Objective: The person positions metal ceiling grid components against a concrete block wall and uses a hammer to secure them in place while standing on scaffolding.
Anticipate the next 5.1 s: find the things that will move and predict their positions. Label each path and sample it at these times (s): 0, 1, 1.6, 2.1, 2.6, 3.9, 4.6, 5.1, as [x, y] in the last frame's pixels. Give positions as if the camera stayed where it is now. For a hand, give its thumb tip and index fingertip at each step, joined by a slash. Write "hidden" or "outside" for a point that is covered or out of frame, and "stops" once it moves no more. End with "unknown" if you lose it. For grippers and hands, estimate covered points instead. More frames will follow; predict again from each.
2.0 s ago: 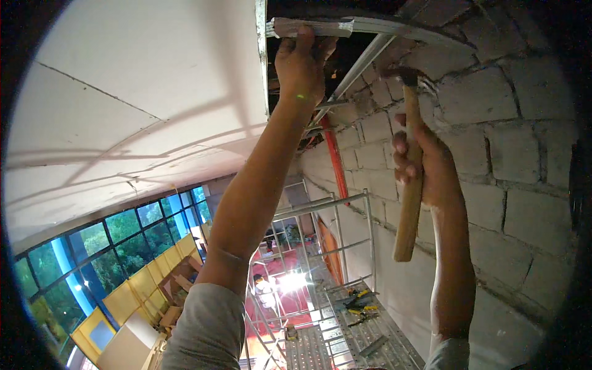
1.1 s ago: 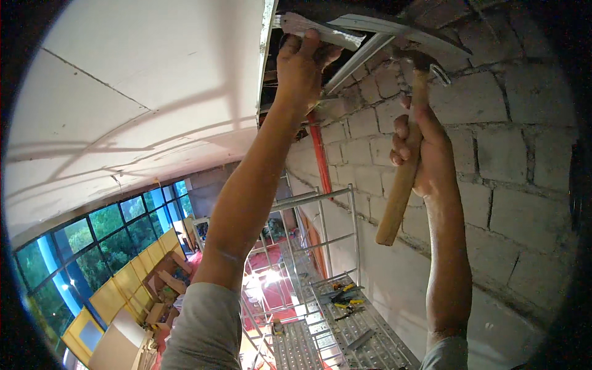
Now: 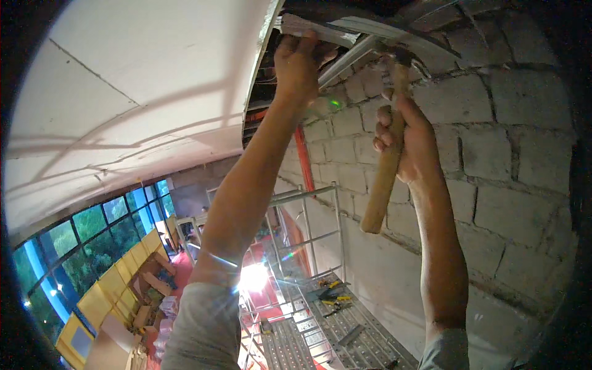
claw hammer with wooden handle: [394, 132] [396, 117] [380, 119] [381, 111] [377, 114] outside [549, 114] [541, 191]
short metal channel piece: [317, 31] [314, 26] [314, 24] [316, 23] [314, 25] [293, 97] [422, 18] hidden
left hand: [308, 32]/[311, 30] [311, 27]/[311, 23] [322, 27]/[314, 20] [311, 24]/[312, 19] [306, 23]/[307, 16] [286, 93]/[293, 82] [422, 23]/[421, 24] unknown
right hand: [404, 93]/[385, 95] [393, 79]/[388, 83] [361, 74]/[364, 73] [380, 67]/[378, 68] [355, 78]/[354, 77] outside [521, 75]/[528, 88] [532, 155]/[525, 174]

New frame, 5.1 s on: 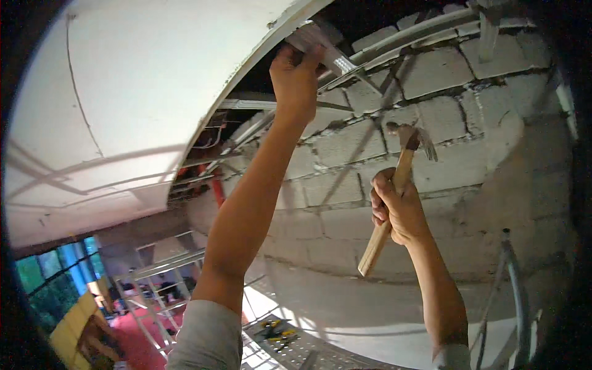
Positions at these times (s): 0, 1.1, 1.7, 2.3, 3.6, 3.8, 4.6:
claw hammer with wooden handle: [394, 192] [355, 199] [359, 207] [351, 225] [404, 236] [387, 244] [366, 252]
short metal channel piece: [322, 48] [312, 71] [271, 106] [293, 78] [299, 97] [297, 75] [291, 75]
left hand: [321, 48]/[320, 43] [313, 77]/[311, 68] [291, 106]/[285, 99] [279, 42]/[298, 59] [289, 65]/[305, 79] [286, 44]/[302, 62] [271, 40]/[293, 49]
right hand: [378, 175]/[380, 187] [343, 186]/[340, 195] [340, 201]/[343, 209] [333, 217]/[337, 225] [388, 229]/[389, 237] [371, 236]/[373, 245] [349, 249]/[351, 257]

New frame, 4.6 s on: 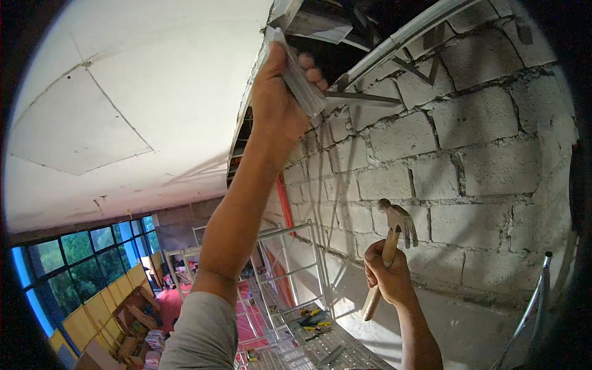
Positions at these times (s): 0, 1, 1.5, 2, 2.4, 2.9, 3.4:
claw hammer with wooden handle: [386, 257] [393, 258] [394, 262] [384, 267] [399, 274] [425, 320] outside
short metal channel piece: [296, 76] [311, 61] [309, 85] [257, 57] [319, 108] [305, 261] outside
left hand: [270, 45]/[292, 50] [269, 39]/[301, 37] [276, 60]/[304, 65] [274, 31]/[273, 39] [344, 115]/[332, 114] [321, 257]/[323, 259] outside
right hand: [367, 252]/[370, 260] [379, 250]/[381, 256] [379, 256]/[382, 261] [365, 263]/[369, 268] [382, 268]/[387, 272] [419, 301]/[423, 307] outside

